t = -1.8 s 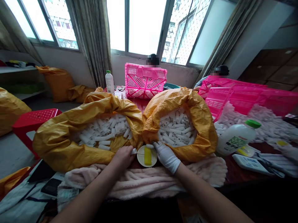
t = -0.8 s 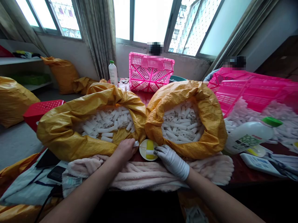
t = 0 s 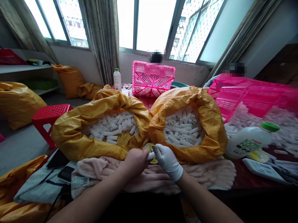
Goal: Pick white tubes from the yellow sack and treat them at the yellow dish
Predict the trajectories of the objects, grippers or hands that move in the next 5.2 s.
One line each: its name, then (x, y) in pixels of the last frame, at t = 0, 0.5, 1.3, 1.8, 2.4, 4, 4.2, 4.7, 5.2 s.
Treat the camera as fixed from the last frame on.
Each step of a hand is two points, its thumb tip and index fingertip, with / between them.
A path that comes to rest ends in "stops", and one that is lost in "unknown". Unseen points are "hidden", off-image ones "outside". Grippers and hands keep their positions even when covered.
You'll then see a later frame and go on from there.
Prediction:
short white tube: (149, 157) (184, 188) hidden hidden hidden hidden hidden hidden hidden
long white tube: (154, 154) (196, 189) hidden hidden hidden hidden hidden hidden hidden
short white tube: hidden hidden (140, 142) (141, 147) (141, 146) (151, 166) (168, 178) hidden hidden
long white tube: hidden hidden hidden hidden (155, 148) (158, 165) (178, 177) hidden hidden
short white tube: hidden hidden hidden hidden hidden hidden hidden (126, 129) (142, 149)
left hand: (151, 159)/(146, 158) (137, 152)/(138, 153) (137, 146)/(138, 145) (141, 149)/(139, 149) (142, 149)/(139, 149) (157, 174)/(152, 175) (143, 159)/(144, 157) (124, 135)/(124, 132) (141, 151)/(140, 151)
right hand: (153, 148)/(153, 154) (195, 179)/(192, 180) unknown

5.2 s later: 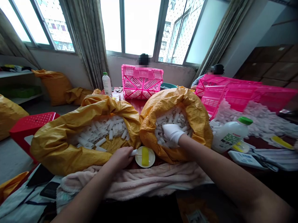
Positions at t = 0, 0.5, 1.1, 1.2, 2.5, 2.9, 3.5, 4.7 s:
short white tube: (134, 152) (134, 152) (134, 151) (134, 151) (149, 164) (182, 187) hidden hidden
long white tube: hidden (146, 148) (146, 154) (145, 156) (153, 161) (192, 187) hidden hidden
left hand: (133, 155)/(132, 155) (134, 154)/(132, 155) (134, 154)/(132, 154) (134, 154)/(132, 154) (149, 169)/(145, 170) (130, 161)/(134, 158) unknown

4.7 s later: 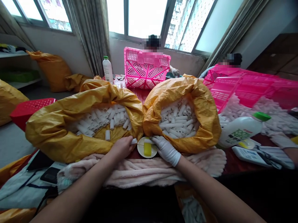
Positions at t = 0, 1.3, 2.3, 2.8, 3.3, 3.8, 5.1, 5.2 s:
short white tube: (134, 141) (143, 150) hidden hidden hidden hidden hidden hidden
long white tube: (149, 141) (149, 148) hidden hidden hidden hidden hidden hidden
short white tube: (108, 135) (108, 135) (125, 140) (135, 142) (136, 143) (136, 142) (144, 149) (146, 150)
long white tube: hidden hidden hidden hidden (151, 136) (149, 144) (152, 145) (152, 149)
left hand: (136, 144)/(132, 145) (143, 153)/(138, 152) (112, 135)/(111, 135) (133, 145)/(133, 144) (137, 145)/(134, 145) (137, 144)/(134, 145) (147, 153)/(143, 151) (149, 154)/(144, 153)
right hand: (155, 143)/(148, 139) (147, 140)/(146, 144) (213, 169)/(210, 167) (165, 121)/(164, 120) (154, 139)/(151, 135) (156, 147)/(150, 146) (157, 146)/(155, 140) (154, 148)/(151, 143)

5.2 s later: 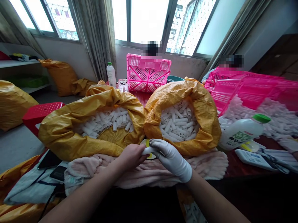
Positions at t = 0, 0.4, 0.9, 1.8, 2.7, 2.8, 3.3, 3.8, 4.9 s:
short white tube: (146, 151) (150, 163) hidden hidden hidden hidden hidden hidden hidden
long white tube: (152, 149) (157, 161) hidden hidden hidden hidden hidden hidden hidden
short white tube: hidden hidden hidden (135, 143) (136, 142) (136, 143) (139, 145) (147, 152) hidden
long white tube: hidden hidden (163, 152) (153, 139) (149, 151) (149, 151) (148, 143) (152, 149) hidden
left hand: (149, 155)/(144, 154) (155, 169)/(152, 168) (117, 128)/(119, 125) (136, 146)/(135, 145) (138, 145)/(135, 145) (138, 145)/(135, 145) (141, 147)/(137, 147) (150, 155)/(144, 154) (121, 119)/(119, 117)
right hand: (154, 148)/(150, 144) (159, 154)/(157, 158) unknown

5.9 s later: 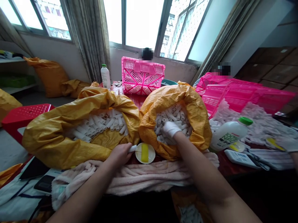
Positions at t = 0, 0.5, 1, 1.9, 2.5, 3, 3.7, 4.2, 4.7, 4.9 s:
short white tube: (133, 148) (134, 146) (134, 146) (135, 147) (143, 167) (149, 173) hidden hidden hidden hidden
long white tube: hidden (147, 142) (146, 149) (147, 149) (149, 165) (159, 171) hidden hidden hidden hidden
long white tube: hidden hidden hidden hidden hidden hidden hidden (164, 135) (146, 147) (147, 147)
left hand: (134, 150)/(131, 151) (135, 148)/(131, 149) (135, 148)/(131, 149) (136, 148)/(135, 146) (149, 173)/(143, 173) (146, 172)/(146, 168) (119, 127)/(115, 129) (131, 149)/(130, 148) stops

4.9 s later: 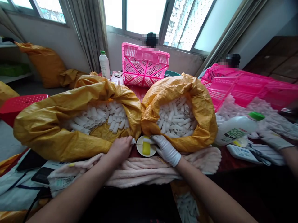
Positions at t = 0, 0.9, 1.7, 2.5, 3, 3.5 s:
short white tube: (133, 141) (133, 141) (142, 152) hidden hidden hidden
long white tube: (149, 141) (147, 152) (146, 150) hidden hidden hidden
left hand: (133, 143)/(131, 143) (133, 143)/(130, 144) (145, 155)/(140, 153) (117, 128)/(120, 128) (132, 140)/(135, 137) (136, 143)/(134, 144)
right hand: (153, 144)/(149, 139) (152, 157)/(147, 156) (145, 141)/(146, 149) (204, 168)/(199, 164) unknown

